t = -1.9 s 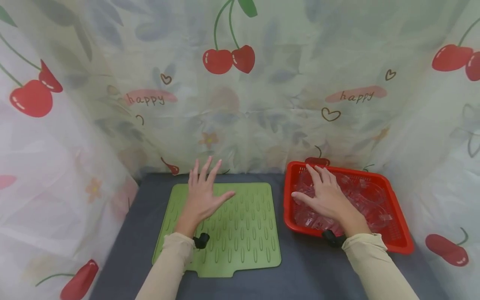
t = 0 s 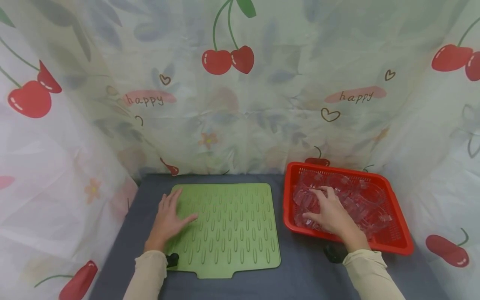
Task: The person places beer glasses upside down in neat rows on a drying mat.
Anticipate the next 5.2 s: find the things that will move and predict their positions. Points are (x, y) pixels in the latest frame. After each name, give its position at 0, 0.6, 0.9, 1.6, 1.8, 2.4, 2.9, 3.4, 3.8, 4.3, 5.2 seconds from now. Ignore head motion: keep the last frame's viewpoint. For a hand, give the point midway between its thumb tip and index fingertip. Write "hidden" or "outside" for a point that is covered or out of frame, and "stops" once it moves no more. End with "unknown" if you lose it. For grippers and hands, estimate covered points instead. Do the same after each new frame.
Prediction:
clear beer glass with handle: (310, 209) (310, 209) (310, 209) (311, 207) (311, 205) (312, 200) (310, 190) (301, 182) (294, 183) (283, 183) (265, 184)
left hand: (191, 200) (188, 209) (188, 214) stops
right hand: (304, 202) (305, 201) (305, 201) (309, 195) (308, 193) (311, 189) (314, 182) (315, 177) (308, 175) (298, 176) (280, 177)

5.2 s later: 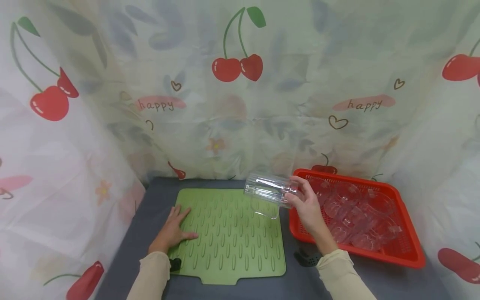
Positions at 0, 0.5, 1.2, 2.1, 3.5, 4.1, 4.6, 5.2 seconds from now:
clear beer glass with handle: (271, 190) (261, 192) (258, 195) (251, 198) (243, 200) (242, 202) (239, 202) (230, 197)
left hand: (196, 218) (196, 218) (200, 191) (220, 186) (236, 191) (238, 196) (237, 195) (230, 189)
right hand: (286, 184) (275, 187) (272, 191) (265, 194) (258, 195) (258, 197) (256, 198) (263, 198)

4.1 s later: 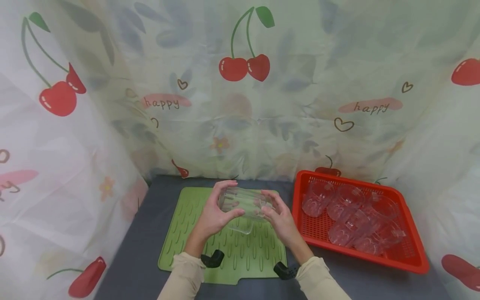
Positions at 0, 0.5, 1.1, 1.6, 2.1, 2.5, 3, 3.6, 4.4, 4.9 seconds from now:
clear beer glass with handle: (245, 202) (242, 202) (233, 196) (220, 192) (207, 188) (201, 187) (197, 190) stops
left hand: (241, 196) (240, 195) (233, 189) (224, 185) (214, 179) (210, 179) (206, 182) (205, 183) (201, 179) (192, 190)
right hand: (261, 197) (259, 199) (266, 198) (271, 198) (276, 197) (280, 198) (285, 200) (287, 200) (295, 197) (298, 196)

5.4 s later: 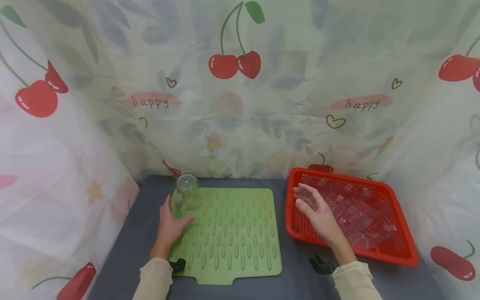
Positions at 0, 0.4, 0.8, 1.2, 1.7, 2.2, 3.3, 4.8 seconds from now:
left hand: (184, 203) (188, 211) (187, 216) (185, 220) stops
right hand: (295, 192) (301, 185) (307, 181) (311, 178) (313, 177) (309, 174) (301, 179) (304, 182)

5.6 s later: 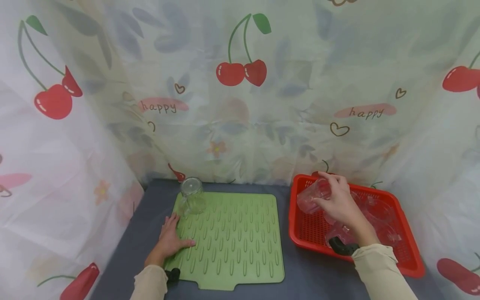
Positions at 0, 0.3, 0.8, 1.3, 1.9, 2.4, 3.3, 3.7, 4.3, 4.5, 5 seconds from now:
clear beer glass with handle: (314, 196) (313, 194) (307, 192) (297, 189) (284, 193) (274, 197) (265, 205) (265, 205) (261, 207) (259, 208) (255, 209)
right hand: (313, 185) (314, 183) (313, 182) (308, 181) (297, 185) (288, 189) (277, 197) (277, 197) (273, 199) (272, 200) (268, 202)

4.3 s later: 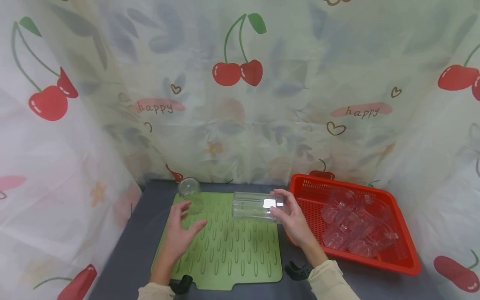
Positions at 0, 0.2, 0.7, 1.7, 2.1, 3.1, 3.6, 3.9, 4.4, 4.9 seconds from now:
clear beer glass with handle: (258, 207) (256, 207) (251, 209) (245, 212) (244, 212) (239, 211) (232, 204) (229, 199) (227, 196) (226, 196)
left hand: (200, 209) (208, 204) (227, 200) (237, 202) (238, 205) (235, 201) (230, 192) (230, 187) (231, 184) (233, 185)
right hand: (271, 198) (269, 199) (265, 201) (258, 204) (256, 206) (256, 207) (267, 203) (274, 202) (280, 202) (293, 200)

